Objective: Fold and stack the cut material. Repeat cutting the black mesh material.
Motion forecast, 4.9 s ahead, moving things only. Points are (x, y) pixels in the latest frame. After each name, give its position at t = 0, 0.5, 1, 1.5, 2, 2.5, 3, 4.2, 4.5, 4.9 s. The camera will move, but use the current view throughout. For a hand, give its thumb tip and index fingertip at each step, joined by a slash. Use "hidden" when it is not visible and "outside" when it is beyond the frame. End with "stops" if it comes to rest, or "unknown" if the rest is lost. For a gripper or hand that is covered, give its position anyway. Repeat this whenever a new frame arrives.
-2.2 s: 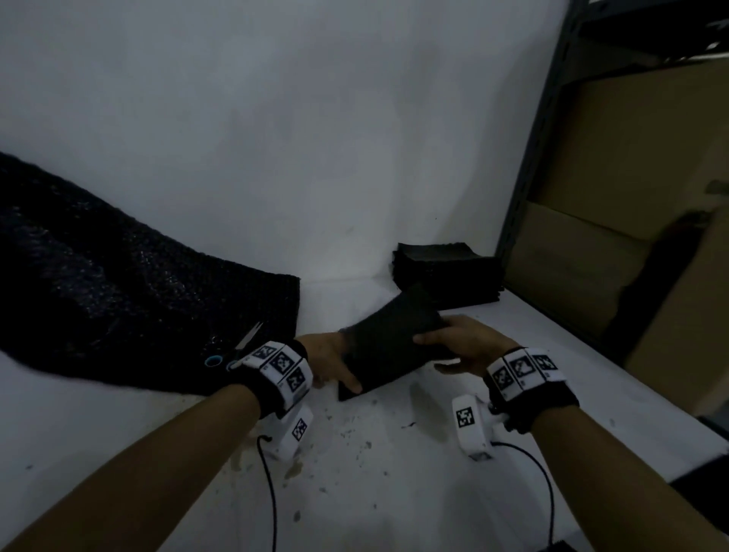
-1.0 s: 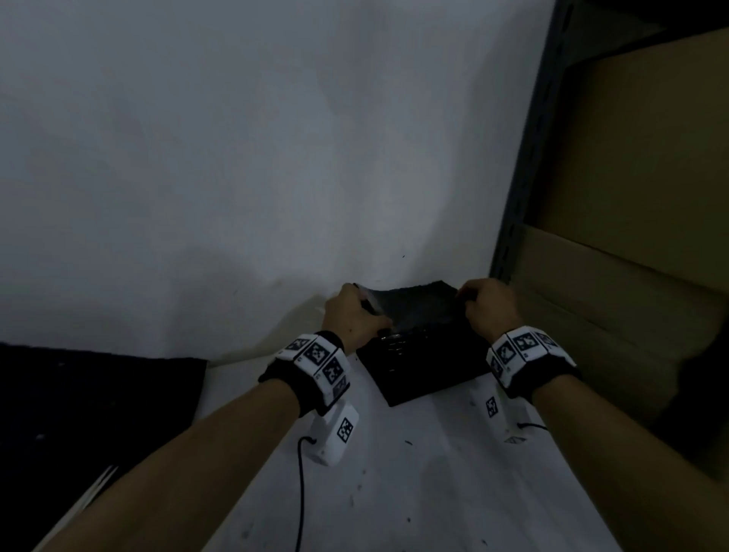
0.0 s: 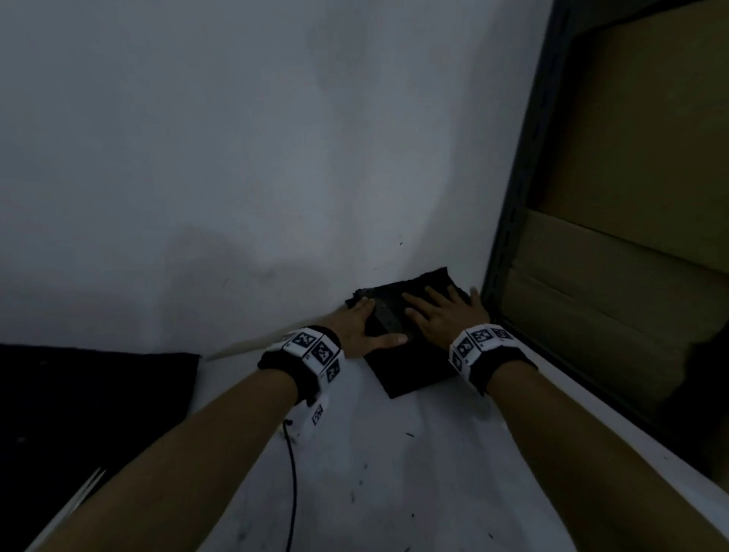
folded black mesh piece: (404, 300) (418, 290) stops
large black mesh sheet: (80, 415) outside outside outside outside outside outside outside outside outside
scissors: (74, 503) (74, 503) (74, 503) (156, 462) (210, 458) (241, 433) (238, 429) outside outside outside
left hand: (404, 339)/(373, 299) (163, 404)/(138, 420) outside outside outside outside/(79, 457) outside outside outside outside
right hand: (409, 315)/(407, 295) (267, 390)/(272, 396) outside outside (142, 549)/(202, 500) (184, 508)/(231, 488) (171, 496)/(205, 504) outside outside outside

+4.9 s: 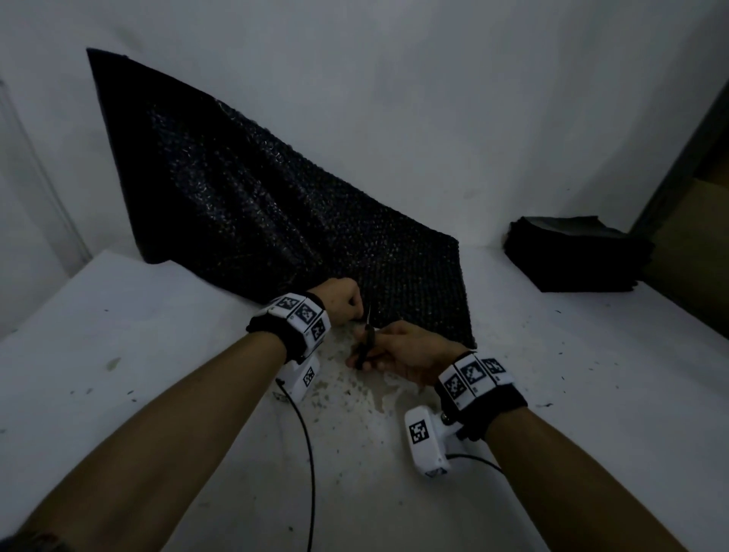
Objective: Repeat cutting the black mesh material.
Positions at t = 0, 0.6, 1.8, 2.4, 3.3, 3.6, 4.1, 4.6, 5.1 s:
scissors: (368, 335) (368, 324) (368, 305) (371, 290) (371, 289) (368, 289) (367, 278) (369, 277) (370, 266)
left hand: (363, 307)/(358, 316) (358, 302)/(358, 310) (356, 300)/(352, 304) (354, 299)/(352, 306) (351, 297)/(355, 270) (350, 296)/(353, 286) (347, 298)/(351, 286) (348, 299)/(351, 282) (348, 305)/(350, 278)
right hand: (359, 332)/(351, 353) (356, 313)/(353, 342) (359, 295)/(356, 319) (357, 277)/(359, 305) (360, 277)/(362, 302) (357, 278)/(359, 301) (354, 265)/(362, 290) (357, 269)/(363, 289) (357, 262)/(363, 280)

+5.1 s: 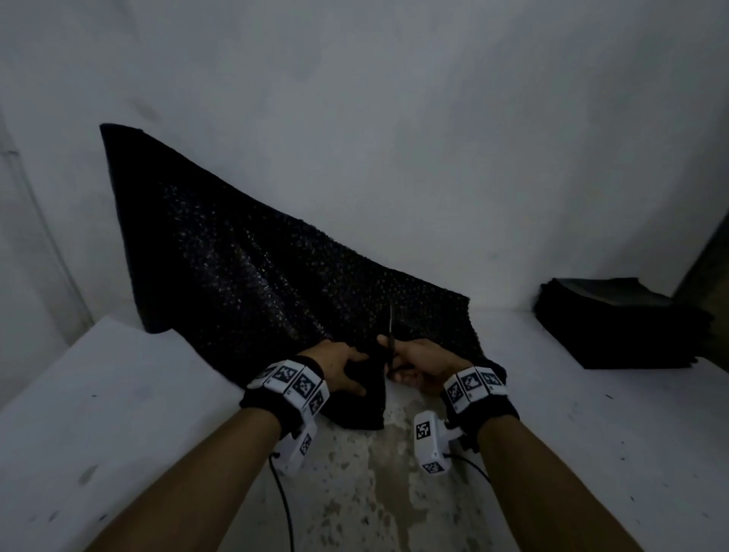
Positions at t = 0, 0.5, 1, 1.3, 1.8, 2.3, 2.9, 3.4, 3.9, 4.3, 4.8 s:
large black mesh sheet: (262, 285) (255, 290) (258, 266) (262, 265) (245, 252) (257, 258) (252, 261) (257, 310) (255, 328) (251, 331) (250, 359)
scissors: (391, 343) (395, 336) (413, 342) (424, 343) (419, 341) (420, 347) (419, 321) (416, 320) (416, 323) (408, 314) (415, 294)
left hand: (366, 389)/(368, 353) (369, 379)/(364, 360) (397, 252)/(391, 250) (434, 290)/(406, 267) (397, 237)/(396, 248) (420, 237)/(397, 255) (420, 234)/(408, 250) (399, 264)/(385, 250) (401, 287)/(391, 278) (401, 294)/(392, 282) (383, 301)/(383, 292)
right hand: (376, 338)/(382, 358) (388, 344)/(386, 356) (408, 356)/(396, 358) (419, 351)/(407, 359) (414, 359)/(401, 362) (414, 374)/(400, 372) (417, 344)/(395, 348) (412, 348)/(395, 351) (409, 345)/(399, 351) (405, 336)/(385, 339) (402, 313)/(394, 321)

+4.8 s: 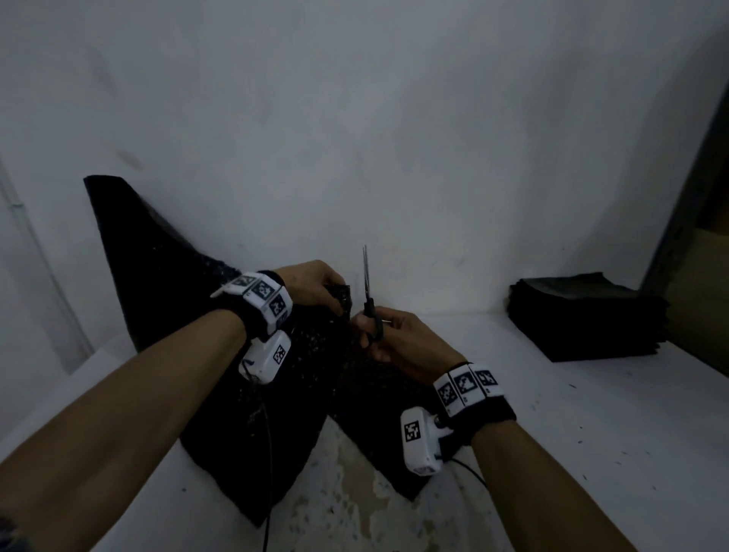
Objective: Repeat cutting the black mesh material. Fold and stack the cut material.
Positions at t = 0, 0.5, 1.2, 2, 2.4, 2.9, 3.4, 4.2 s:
large black mesh sheet: (222, 370) (225, 313) (227, 311) (247, 305) stops
scissors: (369, 302) (367, 291) (320, 354) (391, 397) (385, 408) hidden hidden hidden
black mesh strip: (385, 415) (385, 415) (414, 381) (464, 369) (499, 374) (508, 404) (493, 383) (505, 389)
left hand: (346, 310)/(347, 302) (390, 297)/(385, 318) (328, 382)/(304, 366) (395, 417)/(362, 407) (390, 415)/(360, 407) (473, 396)/(478, 381) (440, 421)/(463, 351) (444, 377)/(445, 386)
right hand: (357, 319)/(353, 327) (359, 313)/(359, 316) (403, 415)/(423, 383) (462, 402)/(477, 390) (489, 383)/(507, 379) (484, 385)/(498, 393) (534, 380)/(525, 376) (527, 395)/(541, 392)

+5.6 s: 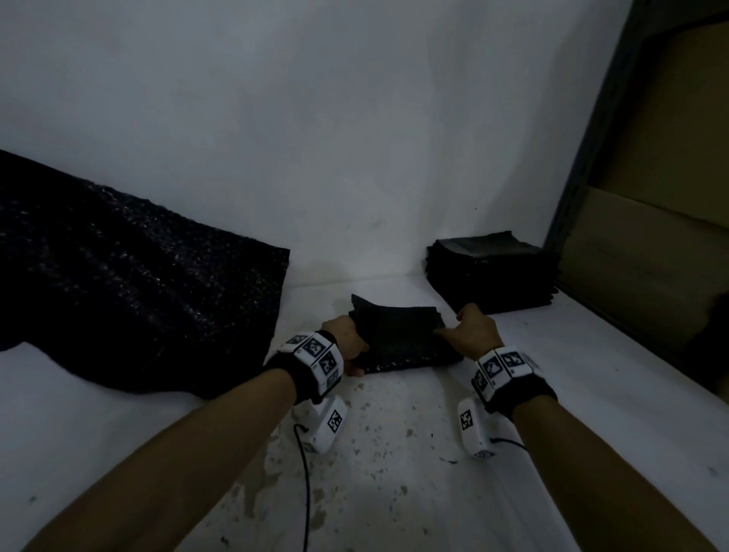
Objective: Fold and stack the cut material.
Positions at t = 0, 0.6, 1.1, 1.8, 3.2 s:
black mesh strip: (401, 336) (402, 335) (426, 283) (491, 230) (469, 248)
left hand: (371, 346)/(364, 350) (364, 352)/(355, 353) (415, 314)/(392, 335) (485, 236)/(449, 229) (479, 273)/(454, 253)
right hand: (437, 332)/(464, 323) (426, 338)/(452, 341) (467, 298)/(459, 282) (530, 226)/(534, 243) (485, 250)/(484, 246)

